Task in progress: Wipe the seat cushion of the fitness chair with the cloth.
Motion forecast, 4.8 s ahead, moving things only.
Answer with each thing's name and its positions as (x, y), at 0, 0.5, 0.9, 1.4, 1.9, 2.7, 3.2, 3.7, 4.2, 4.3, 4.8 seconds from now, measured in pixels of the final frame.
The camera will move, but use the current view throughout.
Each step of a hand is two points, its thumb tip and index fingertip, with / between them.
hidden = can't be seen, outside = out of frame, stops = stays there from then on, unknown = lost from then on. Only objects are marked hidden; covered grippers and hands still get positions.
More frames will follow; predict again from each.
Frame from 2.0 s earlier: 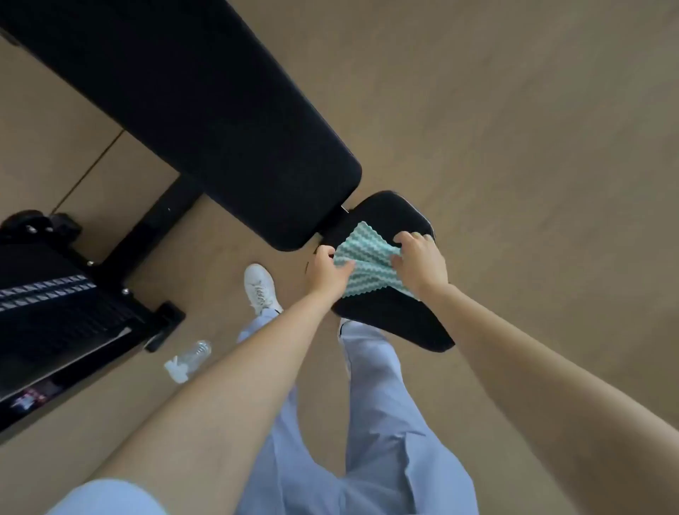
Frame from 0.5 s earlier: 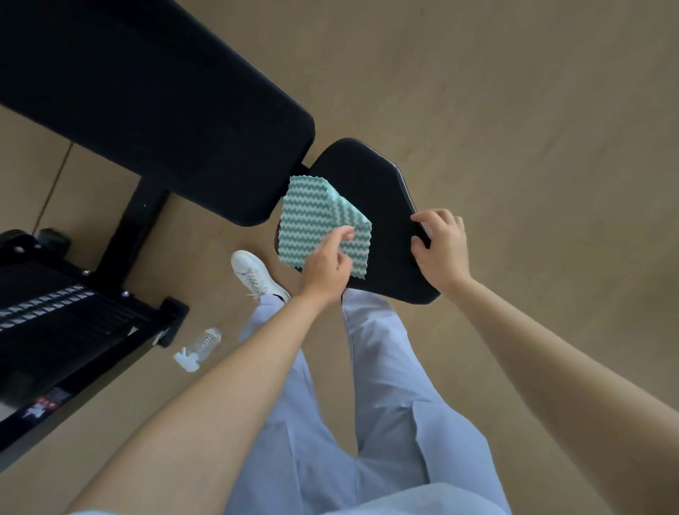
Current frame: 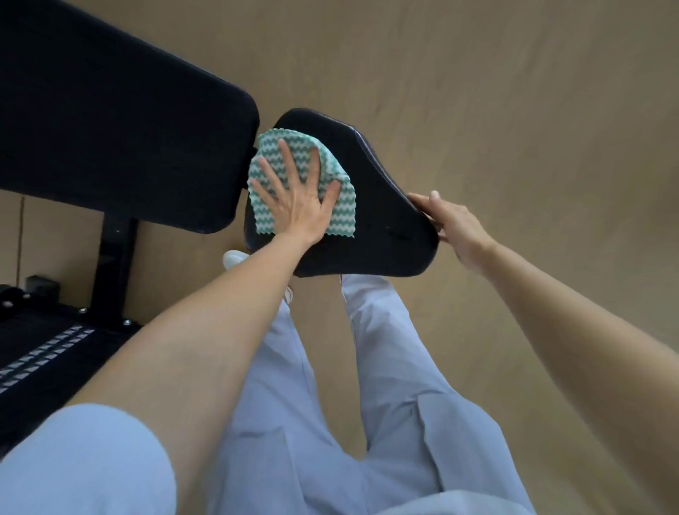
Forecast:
green and white zigzag cloth: (300, 184) (389, 213) (330, 148) (326, 140) (408, 217) (401, 226) (360, 230) (299, 166) (270, 191) (267, 203) (284, 237)
left hand: (335, 180)/(310, 148) (417, 234)/(411, 211) (359, 153)/(353, 133) (357, 127)/(343, 131) (444, 247)/(435, 230) (396, 259)/(388, 219) (319, 276)/(301, 239) (287, 205)/(269, 173) (258, 241)/(245, 225) (258, 254)/(253, 243) (299, 292)/(296, 267)
right hand: (430, 191)/(402, 198) (446, 228)/(425, 228) (433, 227)/(418, 223) (427, 223)/(413, 218) (462, 228)/(456, 222) (404, 225)/(421, 203) (342, 262)/(336, 226) (280, 195)/(270, 151) (245, 226)/(256, 203) (248, 244)/(256, 219) (293, 277)/(259, 245)

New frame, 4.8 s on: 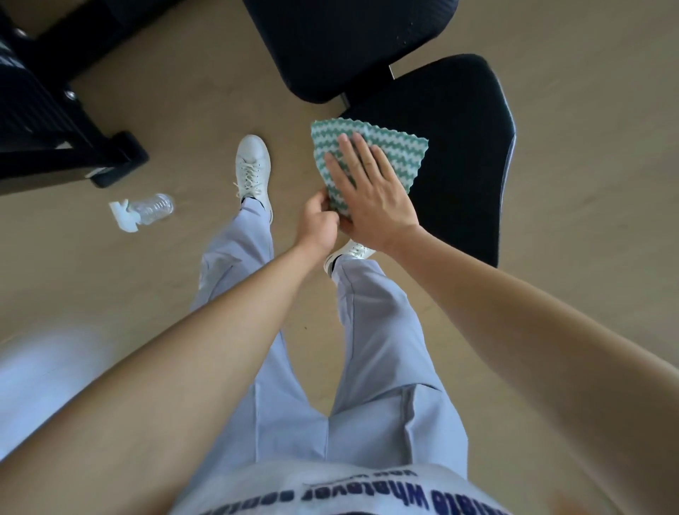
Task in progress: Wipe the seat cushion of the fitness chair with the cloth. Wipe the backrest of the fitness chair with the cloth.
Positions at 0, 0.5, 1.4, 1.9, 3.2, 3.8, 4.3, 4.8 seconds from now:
green and white zigzag cloth: (366, 165) (443, 238) (462, 158) (449, 96) (457, 252) (472, 198) (475, 86) outside
left hand: (334, 225)/(349, 201) (402, 264)/(418, 257) (428, 156)/(432, 129) (395, 105)/(390, 72) (393, 238)/(392, 216) (409, 237)/(403, 196) (377, 210)/(381, 202) outside
right hand: (339, 207)/(336, 150) (426, 261)/(428, 222) (428, 166)/(456, 122) (402, 93)/(415, 71) (455, 293)/(492, 255) (469, 192)/(485, 198) (487, 72)/(486, 77) outside

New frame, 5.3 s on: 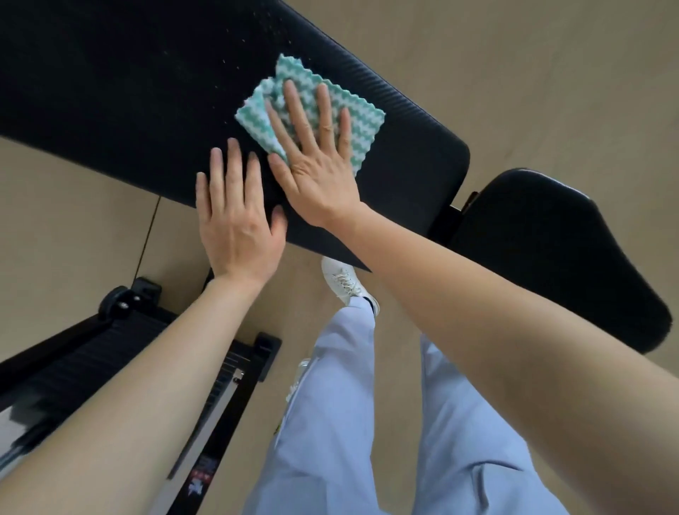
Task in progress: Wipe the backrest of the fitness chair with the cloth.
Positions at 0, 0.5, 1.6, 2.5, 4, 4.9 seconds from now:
green and white zigzag cloth: (310, 119) (342, 96) outside outside (413, 145) (431, 172)
left hand: (272, 203)/(242, 154) (259, 192)/(221, 128) outside outside (423, 120)/(389, 103) (452, 200)/(474, 167)
right hand: (274, 151)/(274, 104) (309, 100)/(332, 51) outside outside (432, 144)/(450, 129) (407, 218)/(446, 213)

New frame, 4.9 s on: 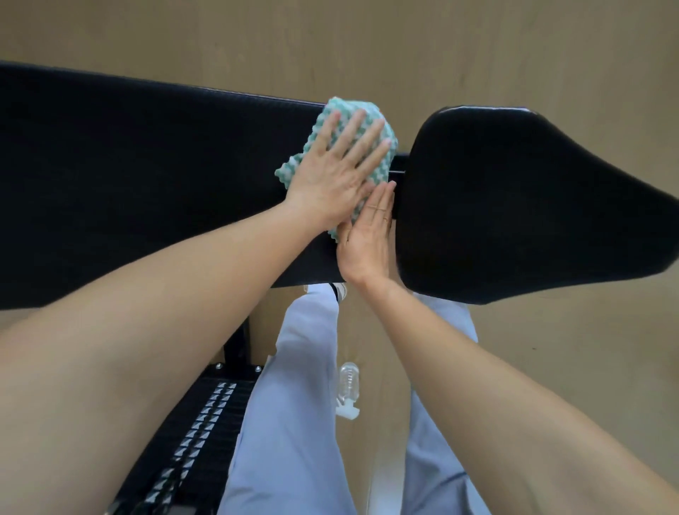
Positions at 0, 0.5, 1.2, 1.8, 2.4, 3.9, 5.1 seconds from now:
green and white zigzag cloth: (342, 159) (319, 235) (85, 228) outside outside outside (58, 251)
left hand: (376, 178)/(385, 133) (336, 264)/(317, 223) (120, 242)/(48, 231) outside outside outside (90, 285)/(21, 243)
right hand: (344, 213)/(386, 190) (345, 276)/(352, 234) (144, 241)/(88, 205) outside outside outside (127, 291)/(79, 234)

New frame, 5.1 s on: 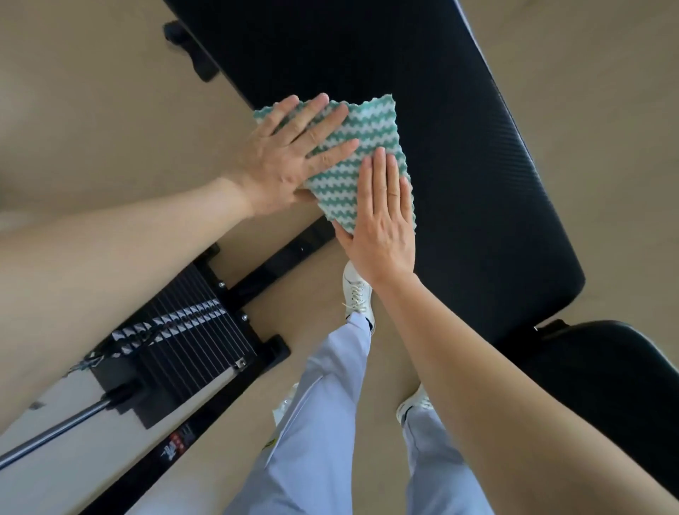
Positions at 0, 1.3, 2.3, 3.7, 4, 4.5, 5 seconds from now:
green and white zigzag cloth: (348, 154) (484, 335) (367, 273) (267, 124) (281, 138) outside outside
left hand: (327, 187)/(347, 131) (474, 342)/(501, 328) (350, 264)/(355, 273) (294, 132)/(254, 124) (296, 133)/(260, 130) outside outside
right hand: (338, 214)/(374, 161) (511, 354)/(506, 335) (431, 253)/(441, 219) (386, 206)/(400, 132) (336, 150)/(346, 49) (339, 120)/(347, 9) (335, 91)/outside

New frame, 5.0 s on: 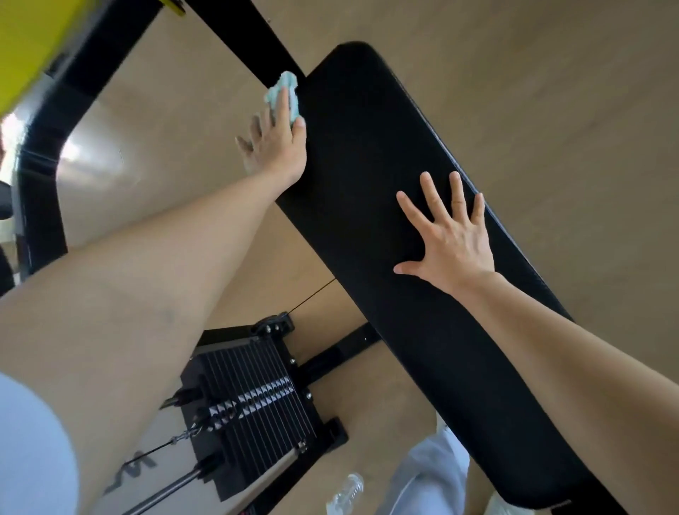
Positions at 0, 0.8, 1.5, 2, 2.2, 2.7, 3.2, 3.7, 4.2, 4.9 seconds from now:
green and white zigzag cloth: (282, 101) (360, 63) (462, 181) (432, 158) (491, 228) (457, 185) (570, 320) (399, 129) (374, 101) (504, 296)
left hand: (293, 118)/(277, 87) (389, 66)/(380, 73) (484, 182)/(507, 161) (405, 196)/(389, 133) (409, 199)/(392, 132) (410, 198)/(395, 136) (413, 209)/(409, 163) (324, 181)/(302, 142) (326, 184)/(303, 147) (352, 234)/(337, 201)
right hand: (396, 271)/(407, 190) (398, 268)/(408, 190) (489, 232)/(507, 213) (422, 165)/(446, 140) (484, 224)/(497, 236) (445, 184)/(463, 171) (531, 322)/(572, 303) (355, 165)/(379, 119) (337, 141)/(366, 96) (447, 302)/(493, 277)

